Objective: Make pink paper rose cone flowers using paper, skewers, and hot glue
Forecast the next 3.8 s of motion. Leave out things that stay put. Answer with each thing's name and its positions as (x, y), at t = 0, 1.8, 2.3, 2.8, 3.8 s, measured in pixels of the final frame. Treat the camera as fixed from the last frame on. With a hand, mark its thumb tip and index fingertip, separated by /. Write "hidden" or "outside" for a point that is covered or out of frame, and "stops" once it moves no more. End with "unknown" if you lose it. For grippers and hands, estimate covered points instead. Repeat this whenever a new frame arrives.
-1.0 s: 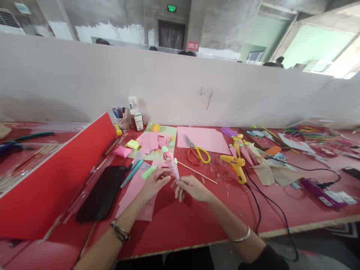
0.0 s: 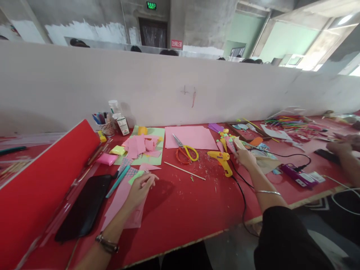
beige cloth: (265, 164) (240, 127) (220, 125) (203, 123) (204, 126)
left hand: (155, 177)/(157, 181) (160, 181)/(163, 186) (158, 180)/(159, 188) (160, 181)/(161, 190) (139, 179)/(136, 175)
right hand: (232, 153)/(233, 160) (235, 116)/(234, 121) unknown

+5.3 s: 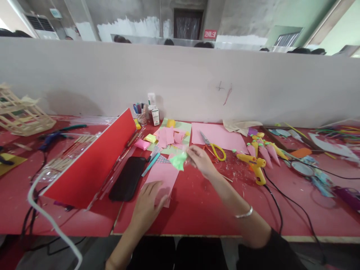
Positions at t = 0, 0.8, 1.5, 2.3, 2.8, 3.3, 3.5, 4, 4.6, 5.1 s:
light green clay packet: (178, 160) (170, 146) stops
pink paper sheet: (163, 178) (163, 178) (163, 178) (163, 176) (169, 174) (191, 186) (198, 195) (200, 196) (196, 193) (196, 193)
left hand: (165, 193)/(164, 184) (164, 195)/(161, 182) (159, 192)/(161, 180) (164, 196)/(158, 180) (158, 183)/(149, 167) (177, 184)/(178, 192) (180, 193)/(181, 181) (192, 217)/(194, 185) (195, 209)/(192, 181) (197, 211)/(194, 182)
right hand: (185, 149)/(186, 156) (173, 173)/(174, 161) (170, 174)/(170, 169) (170, 172)/(171, 164) (182, 158)/(178, 161) (207, 198)/(194, 195) (211, 202)/(203, 207) (204, 198)/(206, 203) (196, 188)/(199, 191) (196, 187)/(199, 190)

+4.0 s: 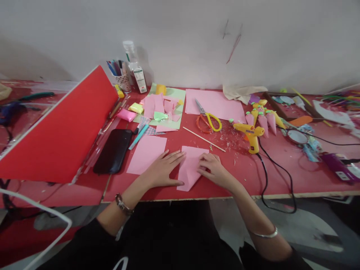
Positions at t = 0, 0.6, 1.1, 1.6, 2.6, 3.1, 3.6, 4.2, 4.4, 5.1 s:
left hand: (183, 185)/(186, 156) (187, 178)/(184, 153) (188, 179)/(186, 154) unknown
right hand: (195, 168)/(198, 172) (188, 159)/(191, 162) (189, 158)/(192, 161) (189, 158)/(192, 161) (189, 157)/(192, 161) (192, 163)/(188, 160) (196, 185)/(185, 183) (216, 164)/(209, 158) (200, 170)/(198, 153) (197, 169)/(195, 162)

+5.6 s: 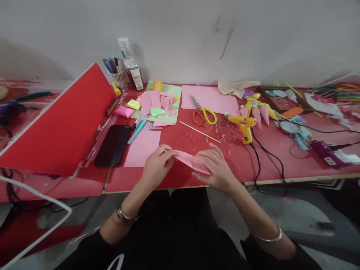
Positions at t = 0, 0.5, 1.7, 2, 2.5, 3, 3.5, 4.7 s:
pink paper sheet: (189, 161) (185, 168) (183, 161) (184, 161) (181, 163) (181, 164) (183, 163) (194, 158)
left hand: (172, 157)/(179, 156) (173, 173)/(185, 167) (168, 168)/(176, 160) (170, 175)/(183, 174) (160, 187)/(167, 175) (158, 187)/(166, 174) (155, 185)/(165, 175) (186, 162)/(187, 150)
right hand: (194, 169)/(191, 161) (196, 169)/(191, 168) (184, 166)/(187, 170) (184, 167)/(188, 169) (185, 167)/(186, 161) (181, 184)/(176, 175) (203, 176)/(198, 171) (196, 146)/(192, 150)

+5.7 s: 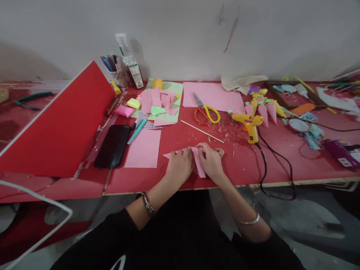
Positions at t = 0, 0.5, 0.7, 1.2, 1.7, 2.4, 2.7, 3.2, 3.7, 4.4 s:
pink paper sheet: (191, 160) (192, 162) (192, 162) (190, 162) (190, 161) (189, 161) (189, 164) (185, 159) (183, 158) (189, 174)
small pink paper strip: hidden (200, 161) (201, 160) (202, 160) (203, 159) (217, 159) (203, 148) (162, 112) (154, 97) (154, 100)
left hand: (190, 161)/(190, 148) (190, 160)/(191, 148) (189, 160)/(190, 148) (194, 161)/(189, 147) (196, 162)/(189, 148) (204, 173)/(189, 148) (198, 157)/(197, 156) (159, 119)/(156, 127) (154, 97)/(157, 97) (179, 181)/(191, 169)
right hand: (201, 151)/(195, 149) (203, 159)/(198, 150) (205, 159)/(198, 158) (204, 166)/(200, 161) (208, 167)/(202, 166) (220, 167)/(214, 166) (208, 160)/(204, 157) (193, 169)/(195, 155) (197, 164)/(190, 150) (201, 166)/(192, 168)

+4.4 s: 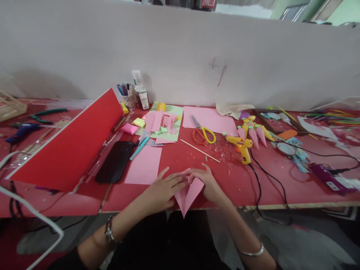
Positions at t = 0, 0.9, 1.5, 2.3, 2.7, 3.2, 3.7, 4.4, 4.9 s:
pink paper sheet: (187, 192) (186, 180) (185, 179) (184, 179) (183, 179) (186, 178) (186, 180) (183, 180) (191, 192)
left hand: (177, 199)/(189, 187) (176, 183)/(175, 185) (175, 179)/(172, 183) (168, 186)/(181, 179) (164, 185)/(184, 175) (164, 185)/(182, 174) (164, 185)/(183, 174) (173, 203)/(185, 174) (185, 184)/(188, 186)
right hand: (199, 184)/(190, 186) (195, 180)/(196, 186) (194, 176)/(196, 182) (194, 176)/(195, 182) (194, 175)/(195, 177) (174, 203)/(173, 191) (204, 197)/(199, 186) (187, 210)/(183, 191) (190, 188)/(191, 196)

